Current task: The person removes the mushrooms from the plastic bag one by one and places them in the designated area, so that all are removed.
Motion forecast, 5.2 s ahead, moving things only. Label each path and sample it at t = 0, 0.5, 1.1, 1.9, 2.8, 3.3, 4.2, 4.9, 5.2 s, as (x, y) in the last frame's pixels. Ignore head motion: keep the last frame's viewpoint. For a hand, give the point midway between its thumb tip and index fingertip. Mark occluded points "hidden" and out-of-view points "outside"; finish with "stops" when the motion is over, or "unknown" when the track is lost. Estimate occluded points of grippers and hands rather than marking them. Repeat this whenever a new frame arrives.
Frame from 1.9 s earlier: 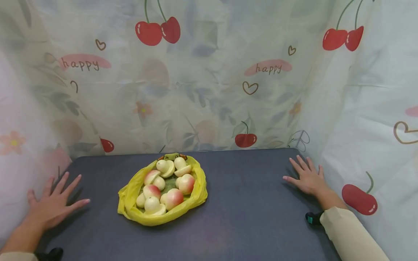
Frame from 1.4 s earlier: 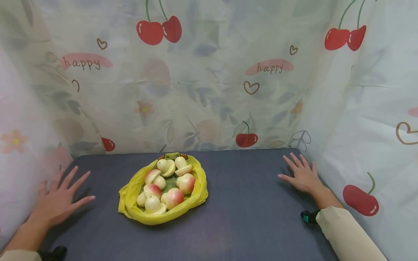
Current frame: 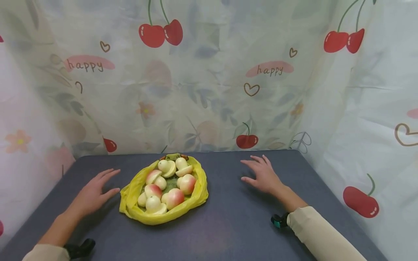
red-capped toy mushroom: (186, 183) (186, 183) (186, 183) (186, 183) (186, 184) (186, 185) (212, 171) (223, 170) (224, 166)
left hand: (124, 178) (130, 177) (137, 175) (139, 177) (140, 182) stops
right hand: (240, 169) (225, 169) (209, 171) (187, 173) (184, 182) (185, 183) (211, 170) (220, 168) (220, 163)

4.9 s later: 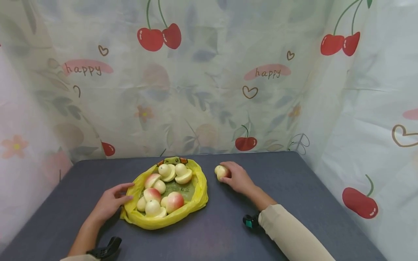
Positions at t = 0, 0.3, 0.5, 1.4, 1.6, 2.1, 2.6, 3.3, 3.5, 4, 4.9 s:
red-capped toy mushroom: (222, 173) (223, 168) (222, 165) (216, 164) stops
red-capped toy mushroom: (183, 173) (183, 173) (183, 173) (183, 173) (183, 173) (183, 173) (183, 173) (183, 173) (181, 176) (185, 179) (211, 154)
right hand: (219, 170) (219, 166) (221, 164) (216, 162) (216, 161) (209, 159) (190, 159) (176, 168) (177, 170) (184, 172) (214, 150)

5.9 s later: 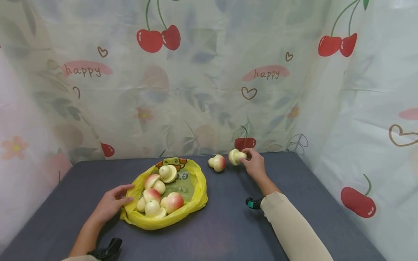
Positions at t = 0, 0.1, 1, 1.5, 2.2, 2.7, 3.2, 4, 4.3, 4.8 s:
right hand: (239, 155) (239, 155) (240, 162) (240, 157) (224, 164) (209, 172) (190, 180) (172, 194) stops

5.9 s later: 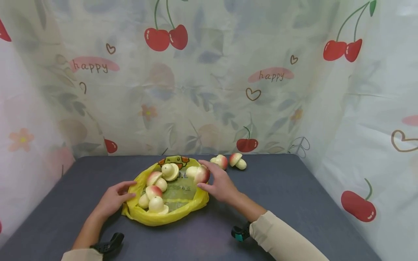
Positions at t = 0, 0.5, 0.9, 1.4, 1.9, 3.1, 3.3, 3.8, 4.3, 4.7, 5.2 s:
red-capped toy mushroom: (198, 174) (219, 170) (232, 174) (245, 176) (255, 174) (258, 165) stops
right hand: (199, 171) (219, 168) (231, 172) (243, 173) (253, 171) (256, 161) (256, 160) (253, 160) (254, 159) (253, 149) (239, 146)

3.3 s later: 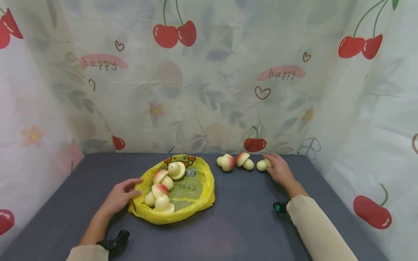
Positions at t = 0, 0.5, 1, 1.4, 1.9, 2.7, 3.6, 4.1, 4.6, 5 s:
right hand: (263, 160) (261, 160) (262, 159) (261, 149) (247, 146) (203, 150) (175, 162) (173, 170) (179, 172) (182, 171)

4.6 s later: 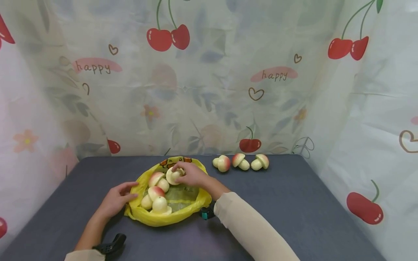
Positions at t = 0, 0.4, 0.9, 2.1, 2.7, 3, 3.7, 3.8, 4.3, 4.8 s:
red-capped toy mushroom: (174, 175) (176, 172) (184, 170) (222, 176) (220, 179) stops
right hand: (175, 174) (178, 172) (187, 169) (225, 172) (224, 176) (225, 177) (225, 179) (225, 179) (226, 177) (225, 168)

